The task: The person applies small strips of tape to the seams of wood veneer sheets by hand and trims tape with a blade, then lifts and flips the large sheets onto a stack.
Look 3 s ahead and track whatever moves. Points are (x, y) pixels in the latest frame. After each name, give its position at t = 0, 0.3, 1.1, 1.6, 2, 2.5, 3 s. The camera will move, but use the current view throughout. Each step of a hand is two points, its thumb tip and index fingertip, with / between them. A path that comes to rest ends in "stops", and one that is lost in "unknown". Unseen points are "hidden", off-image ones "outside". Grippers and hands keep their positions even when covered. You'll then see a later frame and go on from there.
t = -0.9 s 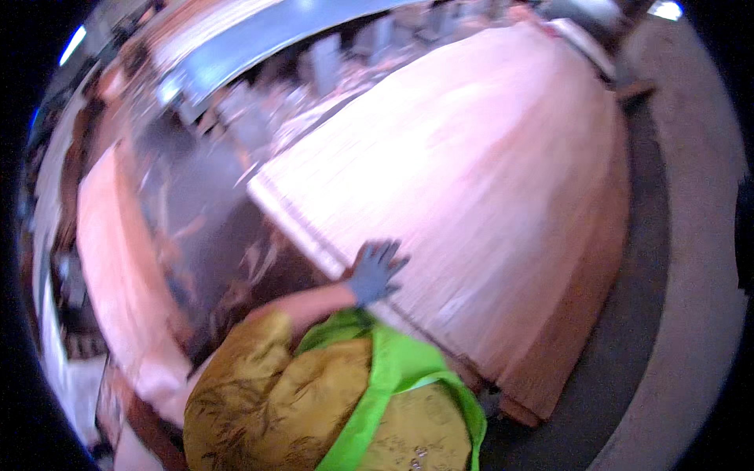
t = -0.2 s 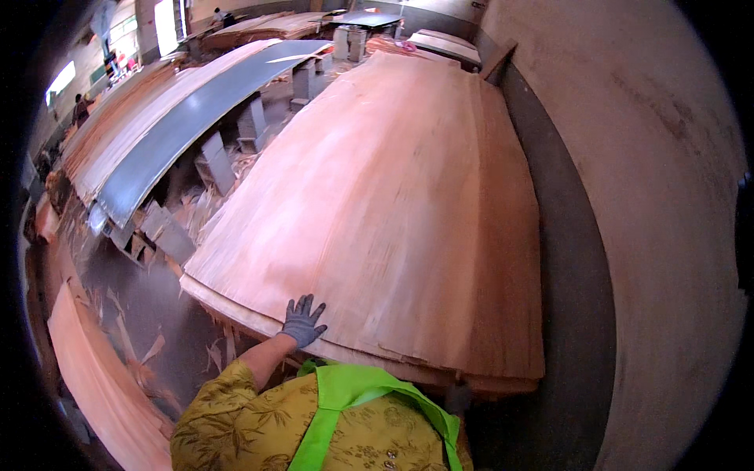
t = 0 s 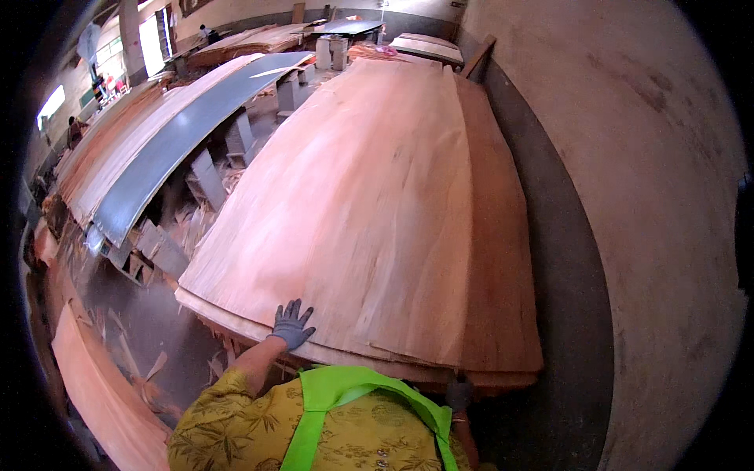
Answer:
large pinkish wood veneer sheet: (359, 206) (373, 207) (384, 216) (368, 204) stops
long thin veneer strip: hidden hidden (485, 216) (450, 164) (429, 181) (372, 144) (342, 175)
left hand: (313, 329)/(310, 309) (314, 328)/(310, 307) (314, 324)/(309, 308) (306, 317)/(303, 299) (214, 376)/(209, 363) (194, 395)/(189, 384) (152, 343)/(151, 334)
right hand: (450, 371)/(452, 377) (475, 386)/(481, 384) (471, 390)/(471, 391) (440, 335)/(435, 342) (403, 333)/(399, 347) (332, 274)/(330, 288) (288, 279)/(284, 288)

